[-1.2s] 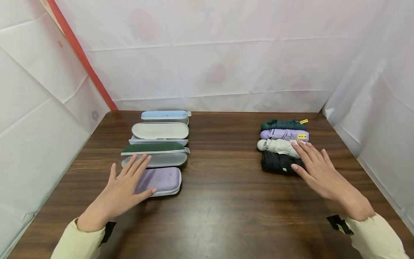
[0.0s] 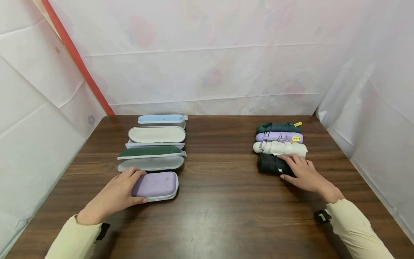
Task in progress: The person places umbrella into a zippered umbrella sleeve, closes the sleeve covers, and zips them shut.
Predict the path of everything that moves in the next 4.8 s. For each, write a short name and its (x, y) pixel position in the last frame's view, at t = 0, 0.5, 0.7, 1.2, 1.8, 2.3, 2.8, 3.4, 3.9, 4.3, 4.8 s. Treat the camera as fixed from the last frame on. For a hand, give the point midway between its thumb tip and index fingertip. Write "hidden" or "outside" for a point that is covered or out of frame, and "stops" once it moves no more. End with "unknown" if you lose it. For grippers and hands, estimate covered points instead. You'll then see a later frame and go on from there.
lilac zippered case: (148, 186) (151, 190) (155, 190) (175, 189) (204, 177) (218, 174) stops
black folded umbrella: (281, 165) (281, 165) (281, 165) (281, 165) (281, 165) (281, 165) (280, 167) (279, 168) (275, 173) (268, 175) (252, 179)
left hand: (141, 188) (144, 190) (147, 189) (167, 183) (198, 167) (213, 163) stops
right hand: (275, 166) (275, 166) (275, 167) (276, 168) (275, 167) (274, 167) (273, 168) (274, 169) (270, 173) (263, 175) (247, 179)

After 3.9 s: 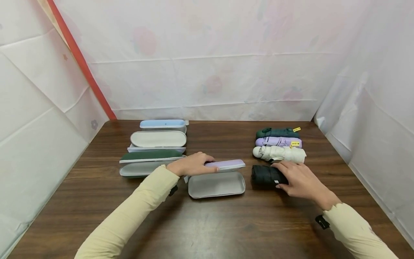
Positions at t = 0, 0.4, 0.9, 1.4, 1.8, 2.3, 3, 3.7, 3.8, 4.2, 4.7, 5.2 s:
lilac zippered case: (217, 178) (217, 179) (218, 179) (221, 177) (221, 177) (222, 178) (222, 179) (223, 182) (222, 183) (224, 186) stops
black folded umbrella: (274, 176) (267, 179) (252, 182) (235, 186) (225, 186) (222, 188) (221, 188) (222, 192) (222, 192) hidden hidden hidden
left hand: (213, 168) (213, 168) (214, 169) (217, 171) (218, 170) (218, 169) (219, 170) (220, 177) (221, 179) (221, 185) (218, 190) (217, 190)
right hand: (269, 176) (262, 178) (247, 182) (230, 186) (220, 185) (216, 185) (217, 188) (241, 174) (239, 175) (235, 184) (234, 186) (235, 173)

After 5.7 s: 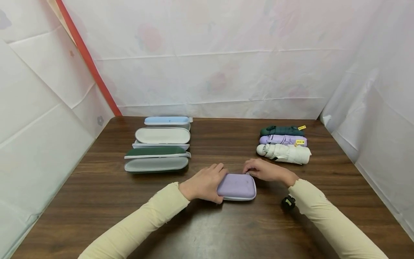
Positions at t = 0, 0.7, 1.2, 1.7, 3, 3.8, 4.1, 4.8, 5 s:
right hand: (240, 175) (245, 176) (252, 181) (253, 187) (235, 199) (236, 184) (234, 181) (235, 186) (236, 190)

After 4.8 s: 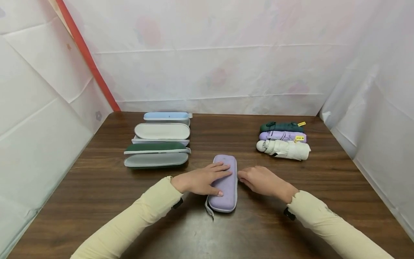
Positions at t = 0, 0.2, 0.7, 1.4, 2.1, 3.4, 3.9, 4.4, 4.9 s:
right hand: (235, 182) (236, 186) (235, 198) (235, 207) (245, 189) (251, 201) (248, 209) (244, 210) (243, 209)

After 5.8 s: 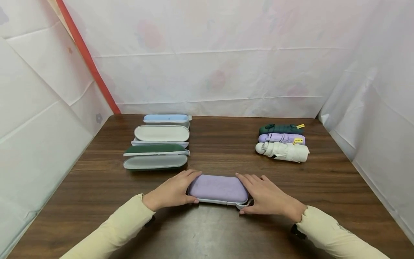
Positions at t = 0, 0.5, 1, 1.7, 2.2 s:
lilac zippered case: (219, 189) (220, 188) (222, 181) (227, 152) (228, 134)
left hand: (194, 187) (195, 186) (198, 178) (203, 149) (204, 133)
right hand: (232, 193) (232, 192) (234, 182) (236, 154) (237, 135)

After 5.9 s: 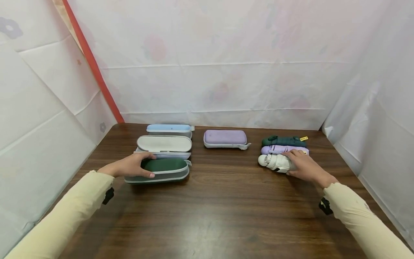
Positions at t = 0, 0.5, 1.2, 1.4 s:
dark green zippered case: (158, 170) (160, 174) (193, 166) (203, 164)
left hand: (150, 167) (152, 167) (185, 156) (194, 155)

